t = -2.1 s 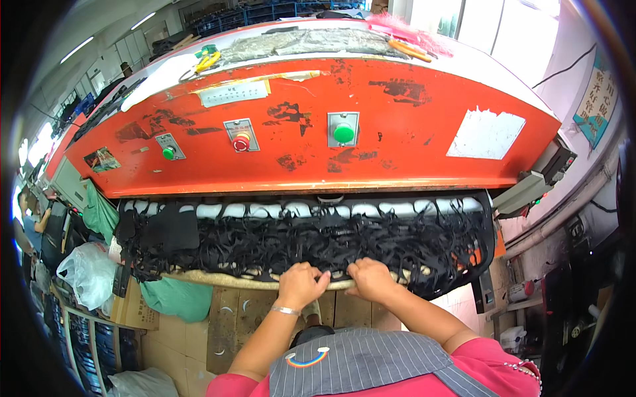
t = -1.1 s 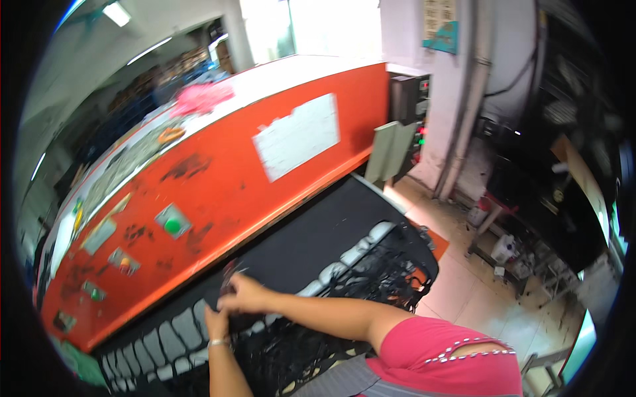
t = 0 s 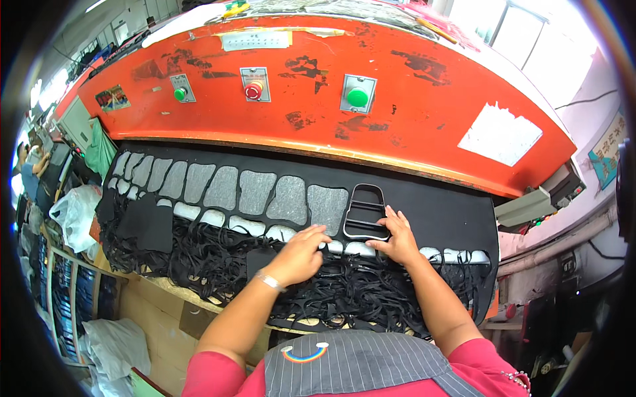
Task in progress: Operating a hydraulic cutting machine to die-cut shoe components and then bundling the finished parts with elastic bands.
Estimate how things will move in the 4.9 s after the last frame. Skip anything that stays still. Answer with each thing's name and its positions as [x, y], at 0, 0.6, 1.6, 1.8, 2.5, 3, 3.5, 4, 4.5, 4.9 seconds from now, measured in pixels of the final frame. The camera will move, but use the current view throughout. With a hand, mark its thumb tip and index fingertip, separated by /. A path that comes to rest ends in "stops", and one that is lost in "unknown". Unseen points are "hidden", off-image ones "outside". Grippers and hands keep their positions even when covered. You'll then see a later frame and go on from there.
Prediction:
metal cutting die: [367, 212] [369, 217] hidden hidden [377, 236] [373, 235] [420, 212] [415, 223] [411, 233] [406, 244]
sliding cutting board with black fabric: [293, 238] [293, 238] [278, 237] [281, 236] [302, 260] stops
black cut fabric piece: [261, 264] [261, 264] [260, 230] [264, 242] [120, 278] [120, 278] hidden hidden hidden hidden
black cut fabric piece: hidden hidden hidden hidden hidden hidden [379, 229] [333, 279] [283, 286] [282, 296]
left hand: [317, 254]/[327, 241] [313, 233]/[316, 214] [297, 247]/[292, 226] [290, 233]/[285, 227] [196, 224]/[193, 218] [360, 194]/[349, 200] [371, 224]/[372, 218] [332, 282]/[341, 274] [272, 284]/[261, 265] [172, 175]/[161, 162]
right hand: [368, 247]/[379, 223] [371, 246]/[386, 219] [344, 309]/[356, 289] [348, 309]/[359, 292] [365, 271]/[380, 246] [363, 214]/[367, 218] [429, 239]/[427, 233] [406, 255]/[420, 247] unknown

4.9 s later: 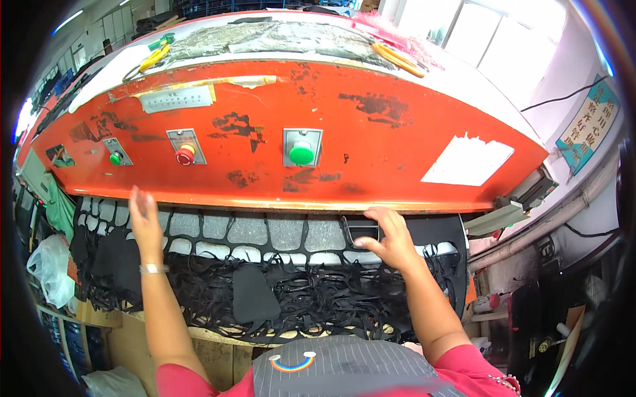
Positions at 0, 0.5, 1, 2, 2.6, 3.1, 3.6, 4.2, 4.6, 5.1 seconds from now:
metal cutting die: [360, 230] hidden hidden [396, 233] [420, 220] [402, 233] [395, 230] [401, 225] [405, 222] [410, 218]
sliding cutting board with black fabric: [270, 266] [270, 266] [290, 271] [285, 269] [285, 269] [285, 269] [285, 269] [285, 269] [274, 260] [277, 254]
black cut fabric piece: hidden hidden hidden [367, 237] [342, 303] [276, 339] stops
left hand: [149, 198]/[137, 188] [105, 171]/[88, 170] [350, 335]/[339, 331] [372, 223]/[345, 214] [330, 307]/[339, 298] [354, 289]/[362, 274] [377, 279]/[381, 263] [121, 174]/[108, 157] [333, 292]/[330, 289] [359, 310]/[345, 307]
right hand: [357, 244]/[369, 215] [323, 245]/[345, 234] [369, 337]/[373, 322] [394, 246]/[388, 236] [433, 250]/[426, 216] [403, 261]/[411, 241] [397, 260]/[406, 238] [292, 161]/[309, 156] [355, 321]/[358, 293] [377, 317]/[376, 301]

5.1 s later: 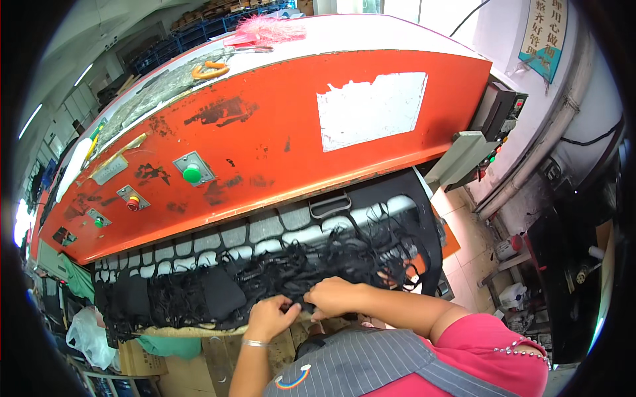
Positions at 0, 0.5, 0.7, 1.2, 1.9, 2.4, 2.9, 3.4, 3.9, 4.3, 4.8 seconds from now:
metal cutting die: [330, 205] [346, 232] [349, 235] [356, 226] [395, 220] [381, 227] [377, 224] hidden hidden hidden hidden
sliding cutting board with black fabric: [263, 268] [277, 290] [277, 290] [277, 290] [277, 290] [277, 290] [277, 290] [277, 290] [277, 290] [277, 290] [274, 282]
black cut fabric piece: hidden hidden hidden [345, 242] [355, 238] [233, 340] [233, 335] [219, 306] stops
left hand: [297, 308]/[287, 306] [314, 221]/[310, 220] [316, 211]/[310, 214] [332, 213]/[329, 226] [350, 244]/[345, 238] [222, 340]/[217, 331] [229, 341]/[200, 328] [101, 251]/[91, 262] [147, 262]/[133, 253] [85, 256]/[82, 253] [286, 291]/[286, 286]
right hand: [318, 312]/[316, 296] [320, 251]/[330, 234] [322, 250]/[334, 234] [347, 220]/[346, 218] [404, 252]/[405, 240] [391, 259]/[403, 244] [385, 257]/[393, 239] [181, 251]/[183, 228] [244, 269]/[249, 253] [169, 221]/[173, 206] [326, 323]/[324, 296]

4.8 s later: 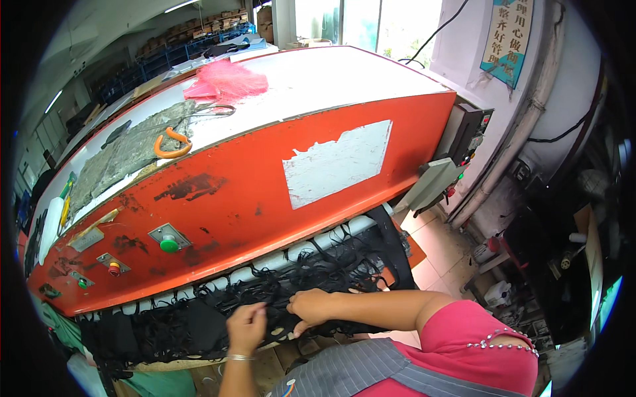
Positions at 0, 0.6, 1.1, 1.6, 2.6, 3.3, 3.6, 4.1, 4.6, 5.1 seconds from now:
metal cutting die: hidden [337, 225] [337, 225] [358, 210] [365, 213] [362, 215] [371, 219] [374, 222] [376, 225] [378, 228]
sliding cutting board with black fabric: [253, 306] [257, 307] [261, 305] [261, 305] [261, 305] [261, 305] [261, 305] [261, 305] [265, 301] [302, 303]
black cut fabric piece: hidden hidden hidden [334, 235] [236, 367] stops
left hand: [261, 310]/[261, 306] [319, 321]/[308, 335] [318, 232]/[317, 233] [336, 235]/[315, 228] [217, 320]/[215, 326] [189, 324]/[181, 307] [119, 291]/[102, 286] [141, 307]/[140, 301] [304, 314]/[301, 324] [323, 313]/[315, 322]
right hand: [300, 335]/[295, 313] [334, 299]/[327, 287] [344, 253]/[333, 235] [353, 209]/[348, 208] [374, 237]/[375, 219] [369, 233]/[371, 207] [266, 280]/[261, 255] [254, 304]/[252, 287] [309, 336]/[310, 319] [373, 261]/[369, 234]

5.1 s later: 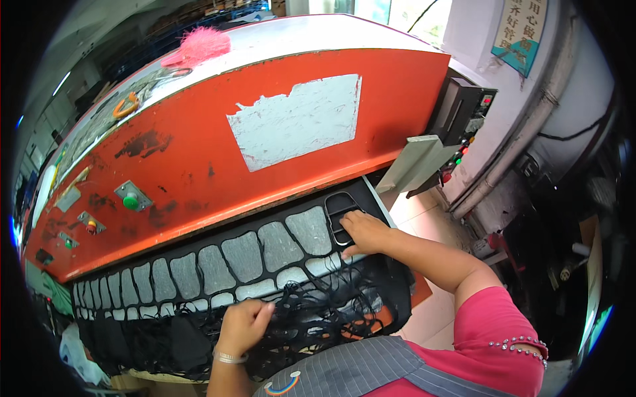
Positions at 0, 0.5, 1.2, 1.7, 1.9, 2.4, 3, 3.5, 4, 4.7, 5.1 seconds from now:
metal cutting die: [343, 218] [347, 231] [342, 232] [352, 221] [377, 225] [400, 236] [263, 350] hidden hidden hidden hidden
black cut fabric piece: hidden hidden hidden [349, 232] [354, 232] [378, 241] [210, 352] hidden hidden hidden hidden
stack of black cut fabric pieces: hidden hidden hidden hidden hidden hidden [213, 358] [203, 379] [159, 366] [118, 346] [110, 342]
left hand: [271, 308]/[264, 316] [329, 227]/[328, 228] [334, 237]/[336, 234] [347, 234]/[326, 227] [360, 234]/[331, 222] [369, 248]/[360, 238] [204, 355]/[188, 348] [202, 385]/[193, 377] [140, 365]/[138, 358] [110, 333]/[114, 335] [102, 332]/[105, 332]
right hand: [345, 255]/[344, 223] [364, 268]/[352, 245] [371, 259]/[355, 245] [369, 250]/[364, 238] [376, 252]/[378, 243] [392, 255]/[398, 239] [323, 352]/[308, 346] [212, 385]/[187, 351] [165, 375]/[158, 362] [114, 352]/[116, 344] [106, 346]/[108, 338]

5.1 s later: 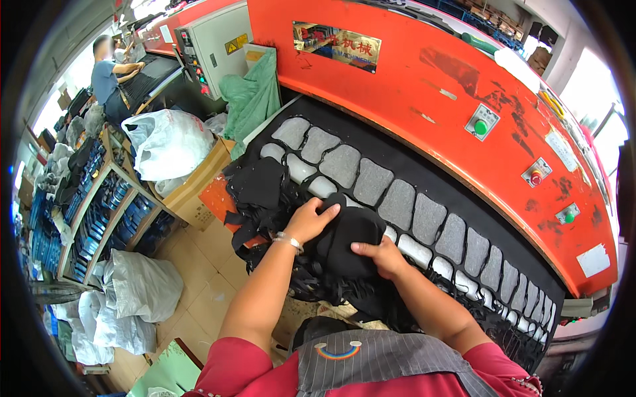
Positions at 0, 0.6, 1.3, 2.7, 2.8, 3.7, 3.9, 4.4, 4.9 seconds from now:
stack of black cut fabric pieces: [350, 241] [333, 266] [382, 279] outside outside outside outside outside hidden
left hand: [336, 212]/[322, 208] [307, 267]/[324, 231] [274, 199]/[264, 171] outside outside outside outside outside unknown
right hand: [353, 249]/[353, 233] [353, 295]/[340, 250] [391, 311]/[402, 260] outside outside outside outside outside [193, 396]/[191, 394]

